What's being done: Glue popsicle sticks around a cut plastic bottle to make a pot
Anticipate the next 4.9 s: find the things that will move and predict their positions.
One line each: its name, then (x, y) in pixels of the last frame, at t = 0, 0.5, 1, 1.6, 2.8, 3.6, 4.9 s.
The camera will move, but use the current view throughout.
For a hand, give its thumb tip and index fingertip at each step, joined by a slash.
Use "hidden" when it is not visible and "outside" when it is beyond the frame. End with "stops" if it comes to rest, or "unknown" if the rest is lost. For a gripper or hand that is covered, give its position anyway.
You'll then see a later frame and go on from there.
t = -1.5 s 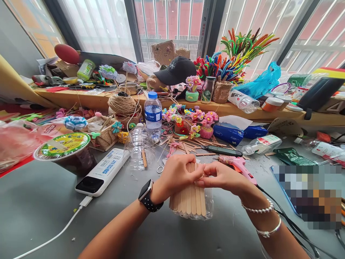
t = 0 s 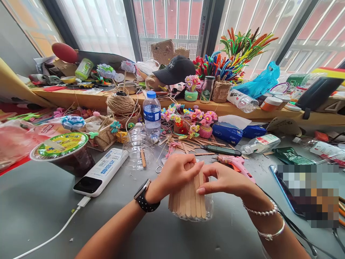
cut plastic bottle pot covered in popsicle sticks: (191, 194) (202, 161) (208, 144) (209, 142) (210, 142) (199, 139) (192, 181)
left hand: (202, 163)/(190, 173) (195, 150)/(189, 139) (210, 168)/(189, 135) (208, 168)/(189, 132) (201, 159)/(187, 127) (173, 143)/(187, 135) (153, 152)/(194, 143)
right hand: (197, 194)/(210, 190) (209, 162)/(207, 163) (215, 151)/(212, 149) (214, 154)/(210, 151) (214, 154)/(210, 151) (260, 138)/(246, 152) (282, 136)/(277, 136)

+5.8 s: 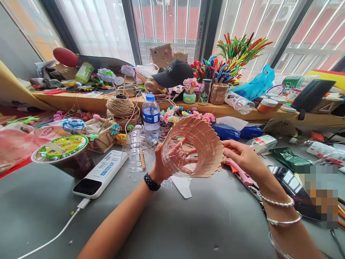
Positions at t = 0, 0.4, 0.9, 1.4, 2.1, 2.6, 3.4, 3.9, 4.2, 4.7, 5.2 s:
cut plastic bottle pot covered in popsicle sticks: (192, 148) (199, 154) (203, 159) (195, 156) (158, 182) (201, 154) (199, 152) (193, 145) (195, 147) (191, 143) (185, 139)
left hand: (162, 142)/(188, 138) (168, 146)/(191, 142) (173, 149)/(196, 146) (164, 147)/(190, 142) (147, 149)/(188, 147) (175, 149)/(193, 144) (179, 147)/(192, 145) (174, 141)/(185, 141) (177, 142)/(187, 142) (172, 141)/(182, 139) (168, 138)/(179, 136)
right hand: (221, 149)/(216, 147) (230, 142)/(228, 145) (227, 148)/(226, 148) (237, 138)/(238, 141) (244, 156)/(244, 160) (252, 136)/(250, 141) (216, 155)/(212, 153) (225, 159)/(223, 160) (240, 145)/(238, 150) (222, 144)/(222, 146) (220, 149)/(226, 163)

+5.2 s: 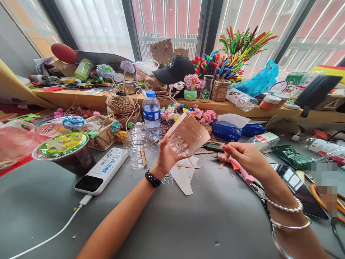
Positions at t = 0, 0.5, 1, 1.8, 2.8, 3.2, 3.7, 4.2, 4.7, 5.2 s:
cut plastic bottle pot covered in popsicle sticks: (187, 136) (194, 142) (195, 141) (196, 143) (199, 142) (200, 142) (198, 139) (197, 138) (197, 138) (190, 132)
left hand: (169, 135)/(180, 133) (181, 141)/(185, 134) (186, 144)/(182, 132) (188, 146)/(181, 133) (192, 152)/(185, 132) (193, 154)/(184, 132) (198, 160)/(180, 131) (198, 162)/(179, 131) (198, 162)/(179, 131) (185, 146)/(174, 128)
right hand: (221, 147)/(228, 160) (271, 132)/(259, 150) (214, 148)/(214, 136) (233, 140)/(231, 147) (215, 144)/(213, 149) (215, 144)/(214, 150) (215, 142)/(214, 137) (213, 142)/(212, 135) (212, 144)/(212, 136) (218, 141)/(221, 127)

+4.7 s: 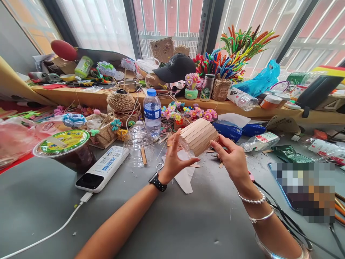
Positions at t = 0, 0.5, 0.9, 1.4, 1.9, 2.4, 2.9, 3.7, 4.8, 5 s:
cut plastic bottle pot covered in popsicle sticks: (198, 137) (191, 131) (178, 127) (175, 126) (178, 127) (194, 137) (201, 140) (201, 140) stops
wooden popsicle stick: hidden hidden hidden hidden (201, 149) (211, 145) (206, 148) stops
left hand: (199, 161)/(180, 130) (186, 145)/(175, 127) (158, 131)/(180, 128) (156, 131)/(180, 129) (160, 131)/(177, 128) (188, 145)/(180, 130) (194, 154)/(184, 132) (194, 156)/(183, 132) (192, 151)/(184, 133) (192, 150)/(183, 133)
right hand: (213, 143)/(212, 135) (219, 140)/(222, 126) (197, 164)/(195, 163) (197, 166)/(192, 168) (207, 150)/(207, 148) (229, 141)/(229, 137) (215, 143)/(220, 134) (209, 146)/(210, 149) (208, 146)/(208, 150) (205, 148)/(205, 146)

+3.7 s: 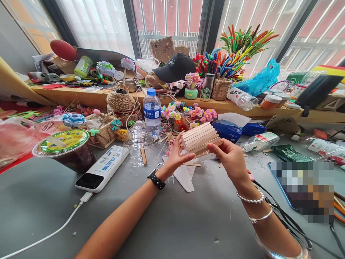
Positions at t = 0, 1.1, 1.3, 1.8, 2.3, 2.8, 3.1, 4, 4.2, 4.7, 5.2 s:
cut plastic bottle pot covered in popsicle sticks: (201, 140) (200, 141) (199, 141) (200, 142) (200, 141) (201, 141) (201, 141) (200, 141) (201, 142) (191, 148) (188, 149)
wooden popsicle stick: (205, 148) (204, 148) (204, 147) (204, 148) (204, 147) (204, 147) (204, 147) (208, 151) (207, 154) (197, 158) (201, 161)
left hand: (194, 155)/(183, 131) (192, 151)/(184, 132) (192, 149)/(183, 133) (193, 153)/(183, 133) (193, 152)/(183, 132) (194, 152)/(184, 134) (194, 152)/(184, 133) (201, 164)/(183, 136) (201, 167)/(186, 134) (195, 163)/(193, 160) (195, 161)/(191, 160)
right hand: (209, 145)/(210, 148) (207, 145)/(208, 149) (205, 148)/(205, 146) (207, 145)/(208, 146) (206, 146)/(206, 145) (209, 144)/(212, 131) (210, 143)/(213, 131) (212, 147)/(214, 147) (210, 149)/(212, 149) (196, 163)/(198, 164) (204, 158)/(203, 157)

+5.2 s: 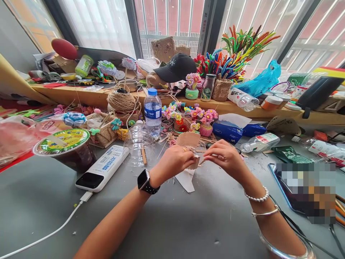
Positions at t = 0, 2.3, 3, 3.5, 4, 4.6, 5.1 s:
pink hot glue gun: hidden (237, 154) (231, 135) (221, 136) stops
wooden popsicle stick: (202, 161) (187, 136) (193, 150) stops
left hand: (195, 161)/(191, 161) (180, 139)/(181, 137) (188, 150)/(186, 151) stops
right hand: (204, 158)/(203, 158) (235, 156)/(244, 164) (228, 143)/(238, 145) (219, 143)/(226, 139) (219, 144)/(222, 140) (221, 144)/(222, 142) (224, 142)/(224, 138)

